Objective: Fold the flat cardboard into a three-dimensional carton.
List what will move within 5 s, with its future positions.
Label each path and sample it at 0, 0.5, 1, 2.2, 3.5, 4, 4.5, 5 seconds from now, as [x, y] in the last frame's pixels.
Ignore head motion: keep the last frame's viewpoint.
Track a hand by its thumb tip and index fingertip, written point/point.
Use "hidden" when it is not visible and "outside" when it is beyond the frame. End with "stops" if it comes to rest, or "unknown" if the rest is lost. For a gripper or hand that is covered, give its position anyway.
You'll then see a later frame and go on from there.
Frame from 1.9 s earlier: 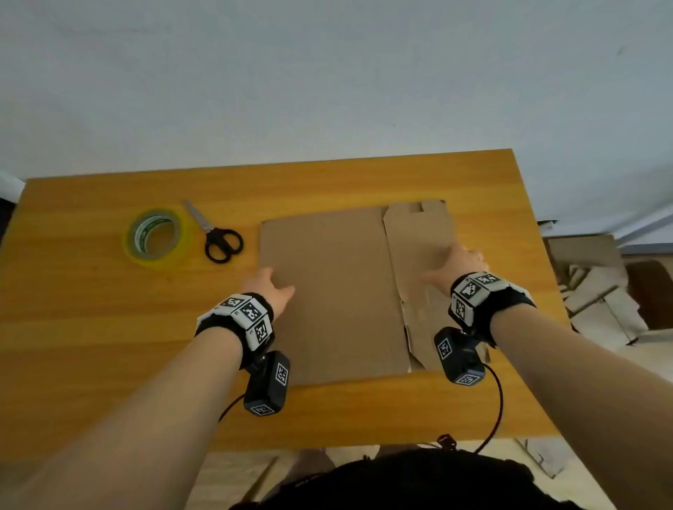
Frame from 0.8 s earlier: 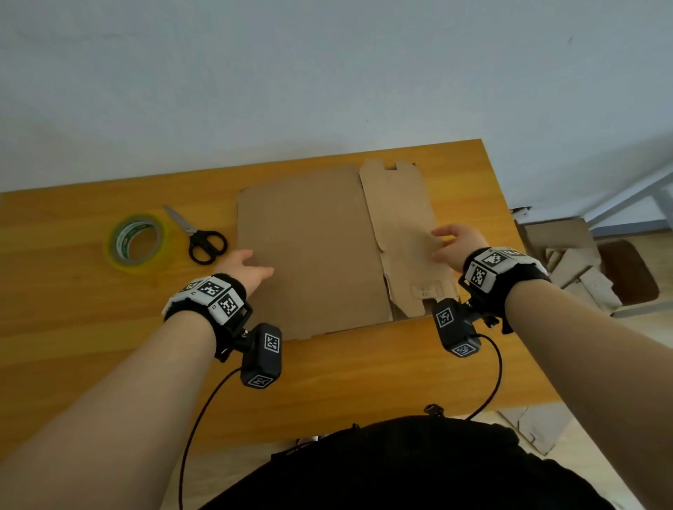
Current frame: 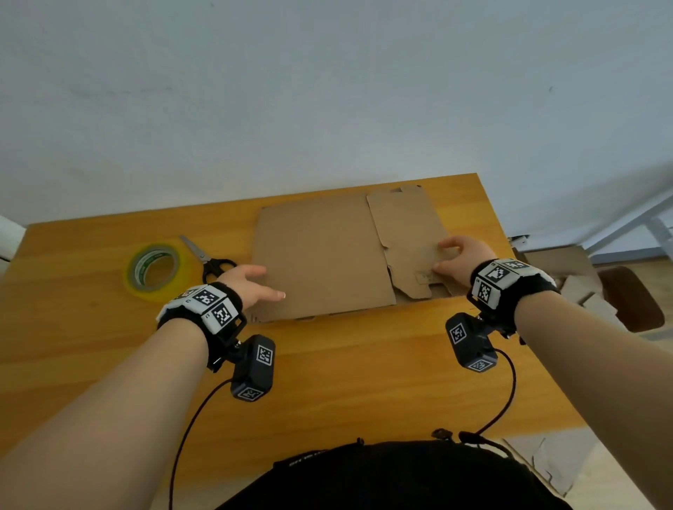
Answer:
brown cardboard carton: [352, 252] [341, 227] [333, 176] [344, 172] [343, 159] [343, 163] [337, 171] [341, 170]
left hand: [285, 294]/[264, 269] [280, 262]/[258, 232] [249, 166]/[223, 165] [255, 115]/[242, 139] [252, 130]/[254, 140] [263, 138]/[248, 129] [255, 145]/[251, 142] [252, 141]/[257, 148]
right hand: [433, 265]/[439, 245] [429, 235]/[439, 217] [428, 144]/[449, 148] [426, 108]/[461, 111] [418, 103]/[427, 118] [414, 109]/[415, 132] [410, 116]/[404, 110] [408, 117]/[405, 163]

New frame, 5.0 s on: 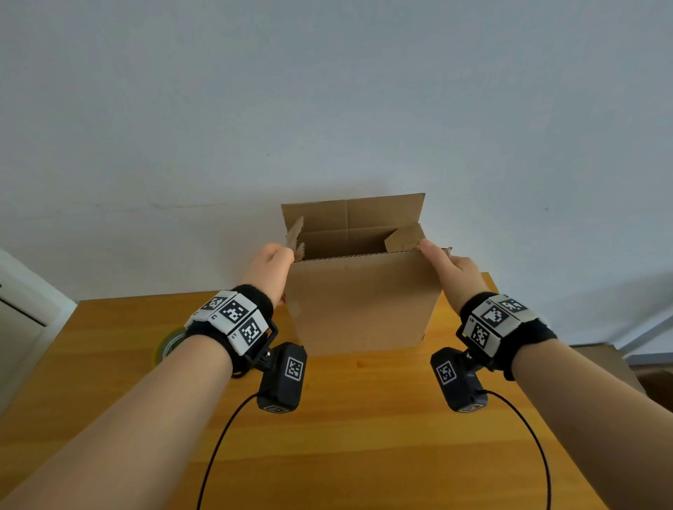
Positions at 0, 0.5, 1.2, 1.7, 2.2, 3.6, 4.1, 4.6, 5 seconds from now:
brown cardboard carton: [362, 278] [363, 278] [363, 278] [357, 280] [354, 281] [354, 292] [353, 292] [356, 292] [375, 282]
left hand: [289, 253]/[292, 255] [293, 247]/[296, 261] [318, 256]/[293, 274] [297, 266]/[282, 287] [288, 277]/[280, 264] [284, 287]/[311, 254] [318, 279]/[310, 261] [329, 279]/[308, 246] [288, 277]/[271, 243]
right hand: [420, 239]/[420, 273] [420, 239]/[442, 276] [420, 238]/[438, 279] [413, 252]/[410, 255] [411, 265]/[422, 244] [403, 267]/[388, 245] [402, 267]/[389, 247] [379, 265]/[391, 233] [338, 284]/[328, 257]

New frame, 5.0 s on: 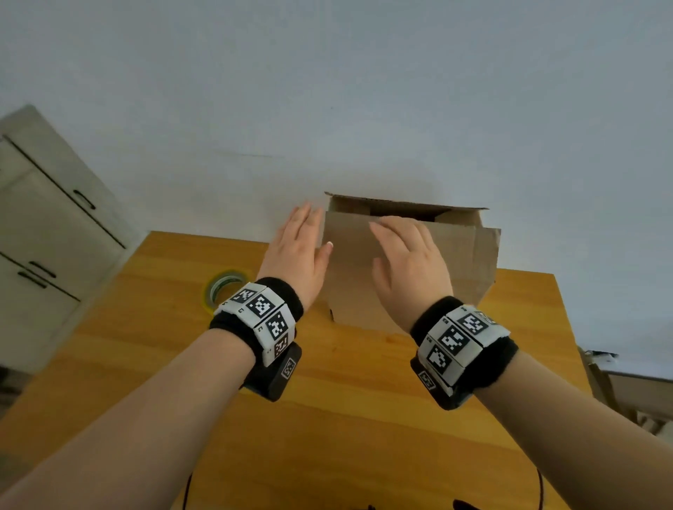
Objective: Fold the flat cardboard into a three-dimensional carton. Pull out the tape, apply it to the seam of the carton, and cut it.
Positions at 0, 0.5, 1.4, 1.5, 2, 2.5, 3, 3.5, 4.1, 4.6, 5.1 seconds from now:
roll of yellowish clear tape: [227, 291] [227, 291] [232, 287] [230, 279] [242, 277] [238, 284] [230, 274] [225, 278] [232, 300] [302, 339] [360, 379]
left hand: [329, 239]/[318, 203] [221, 294]/[224, 274] [219, 296]/[226, 287] [216, 289]/[222, 278] [222, 288]/[226, 286] [222, 258]/[234, 248] [222, 266]/[228, 266] [222, 272]/[225, 272] [237, 282]/[235, 294] [315, 315]/[306, 336] [381, 356]/[352, 372]
right hand: [379, 255]/[373, 226] [289, 291]/[282, 294] [249, 294]/[262, 279] [246, 288]/[260, 282] [232, 269]/[239, 269] [229, 279]/[239, 275] [234, 265]/[247, 260] [230, 262]/[232, 254] [268, 273]/[266, 281] [347, 315]/[346, 322] [452, 348]/[447, 358]

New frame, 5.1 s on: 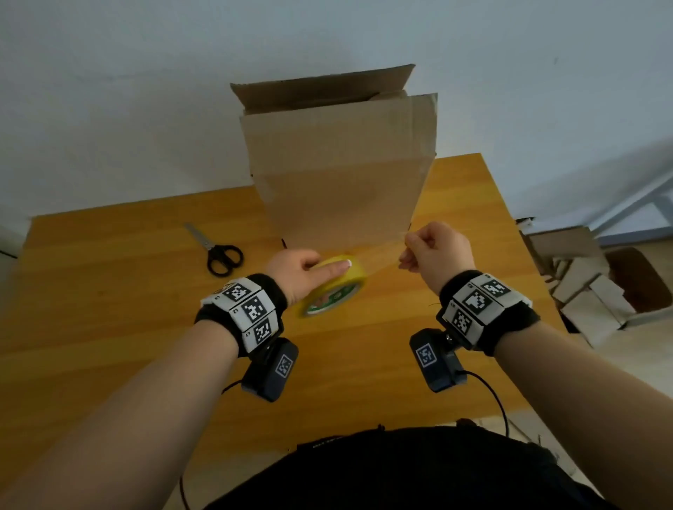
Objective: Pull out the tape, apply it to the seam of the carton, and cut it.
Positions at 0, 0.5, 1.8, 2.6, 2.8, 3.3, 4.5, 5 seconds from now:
roll of yellowish clear tape: [332, 287] [340, 295] [181, 153] [192, 111] [194, 113] [202, 116] [211, 129] [207, 124]
left hand: [348, 258]/[323, 283] [358, 268]/[321, 263] [216, 117]/[166, 156] [236, 98]/[179, 126] [237, 100]/[182, 128] [243, 108]/[196, 135] [255, 123]/[205, 141] [252, 122]/[198, 136]
right hand: [411, 233]/[408, 244] [453, 212]/[450, 221] [466, 91]/[459, 99] [458, 81]/[450, 89] [454, 82]/[449, 89] [445, 88]/[441, 94] [412, 114]/[422, 83] [407, 121]/[416, 103]

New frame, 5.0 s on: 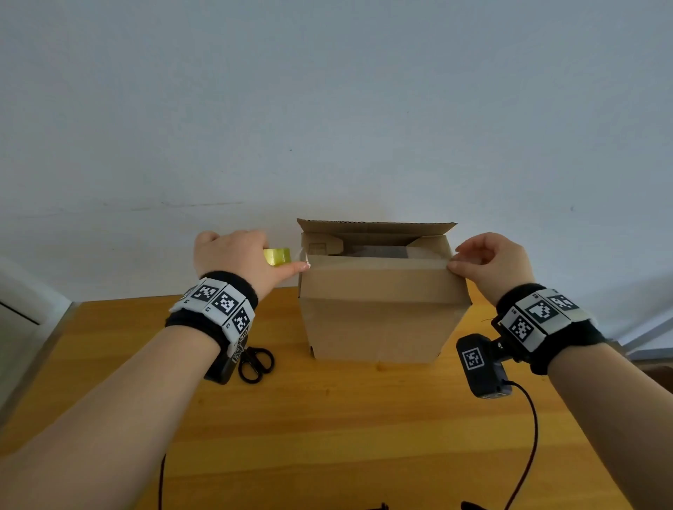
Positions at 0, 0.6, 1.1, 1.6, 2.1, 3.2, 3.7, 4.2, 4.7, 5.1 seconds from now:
roll of yellowish clear tape: [273, 259] [273, 275] [280, 270] [280, 260] [280, 272] hidden [229, 283] [230, 283] [267, 277] [294, 272]
left hand: [314, 260]/[263, 266] [311, 276]/[268, 283] [299, 260]/[270, 265] [301, 253]/[267, 255] [299, 265]/[282, 250] [305, 281]/[293, 280] [304, 281]/[295, 276] [303, 280]/[297, 278] [307, 276]/[301, 276] [309, 273]/[310, 254]
right hand: [448, 263]/[457, 250] [446, 266]/[449, 248] [448, 265]/[451, 260] [449, 265]/[451, 261] [449, 262]/[453, 261] [459, 260]/[459, 261] [463, 261]/[461, 259] [466, 262]/[465, 268] [455, 251]/[454, 252] [458, 247]/[453, 248]

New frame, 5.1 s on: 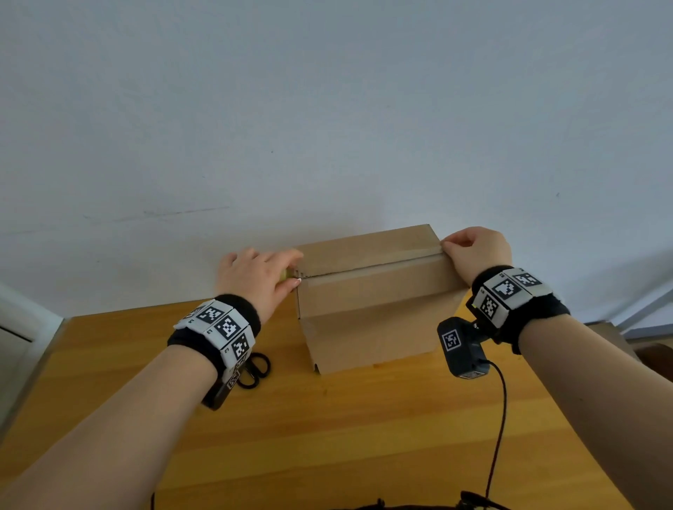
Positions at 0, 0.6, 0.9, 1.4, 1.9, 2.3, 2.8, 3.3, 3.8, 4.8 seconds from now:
brown cardboard carton: [376, 300] [379, 299] [379, 299] [370, 299] [369, 301] [368, 302] [370, 299] [368, 294] [364, 290] [368, 287]
roll of yellowish clear tape: [284, 274] [284, 275] [283, 276] [268, 294] [259, 316] [275, 320] [283, 319] [276, 319] [270, 349] [291, 368]
left hand: [299, 275]/[299, 255] [301, 273]/[301, 249] [302, 273]/[302, 255] [290, 266]/[268, 283] [293, 274]/[252, 305] [294, 274]/[268, 303] [296, 277]/[273, 294] [274, 284]/[274, 295] [292, 304]/[263, 309] [292, 333]/[293, 344]
right hand: [447, 240]/[442, 240] [470, 258]/[463, 253] [408, 262]/[421, 237] [406, 266]/[419, 238] [411, 265]/[419, 240] [410, 266]/[419, 238] [294, 303]/[322, 258] [292, 302]/[307, 265] [314, 307]/[307, 271] [309, 298]/[321, 269]

